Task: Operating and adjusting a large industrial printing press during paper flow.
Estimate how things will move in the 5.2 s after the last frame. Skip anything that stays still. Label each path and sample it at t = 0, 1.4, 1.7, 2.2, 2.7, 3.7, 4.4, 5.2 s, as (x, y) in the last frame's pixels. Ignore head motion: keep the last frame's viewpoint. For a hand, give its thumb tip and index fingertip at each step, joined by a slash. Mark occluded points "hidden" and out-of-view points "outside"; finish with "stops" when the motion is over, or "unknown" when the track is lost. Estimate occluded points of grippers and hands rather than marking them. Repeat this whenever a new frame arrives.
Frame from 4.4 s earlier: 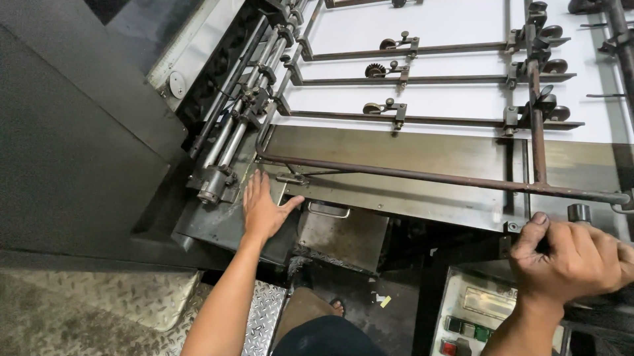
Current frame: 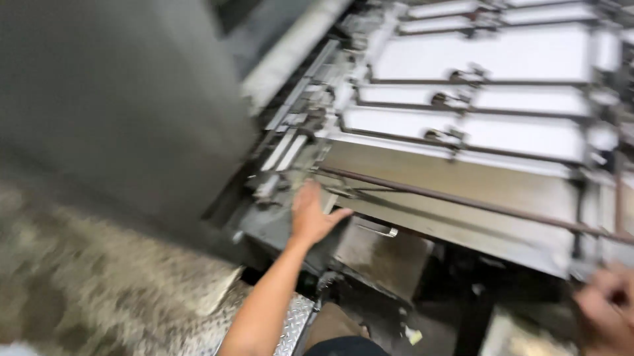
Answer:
right hand: (613, 276)/(604, 274) (629, 269)/(631, 287) (629, 264)/(631, 282) (622, 265)/(622, 283) (613, 273)/(612, 291) (600, 293)/(592, 300) stops

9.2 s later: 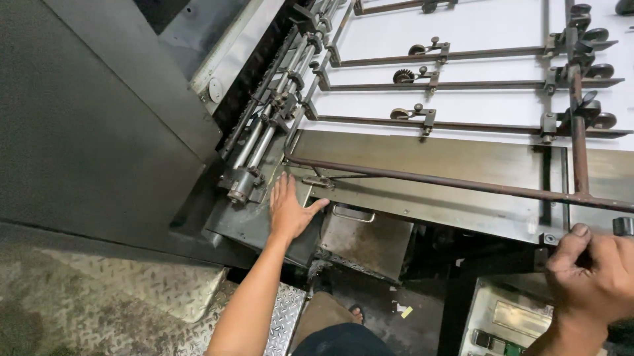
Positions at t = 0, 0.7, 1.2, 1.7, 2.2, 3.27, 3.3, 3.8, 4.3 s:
right hand: (588, 251)/(580, 255) (593, 250)/(583, 257) (593, 251)/(587, 257) (598, 246)/(594, 255) (594, 235)/(592, 247) (610, 227)/(613, 244) (610, 227)/(613, 243) (604, 225)/(609, 241) (602, 222)/(602, 240)

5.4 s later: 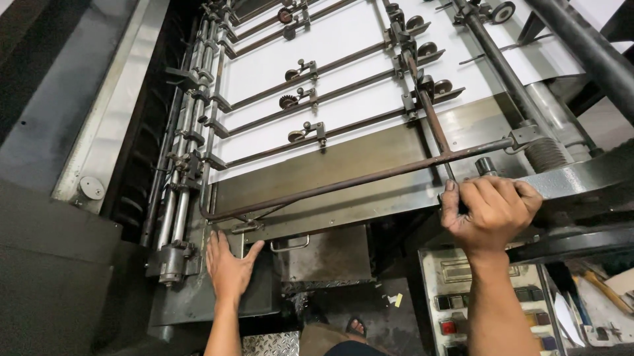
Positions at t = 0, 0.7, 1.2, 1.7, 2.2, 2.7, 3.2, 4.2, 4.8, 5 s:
right hand: (453, 179)/(462, 198) (453, 178)/(462, 197) (451, 179)/(460, 196) (450, 181)/(459, 198) (452, 181)/(461, 198) (455, 188)/(461, 201) (466, 202)/(467, 208) stops

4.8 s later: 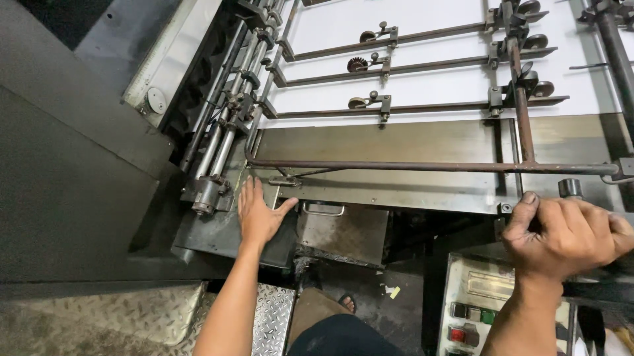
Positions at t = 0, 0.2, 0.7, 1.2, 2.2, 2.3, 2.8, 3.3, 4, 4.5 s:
right hand: (538, 214)/(538, 225) (538, 214)/(537, 224) (541, 211)/(539, 223) (542, 213)/(538, 221) (542, 212)/(541, 219) (542, 211)/(542, 217) (549, 197)/(550, 211) (549, 195)/(551, 211) (548, 193)/(551, 210) (544, 194)/(546, 210)

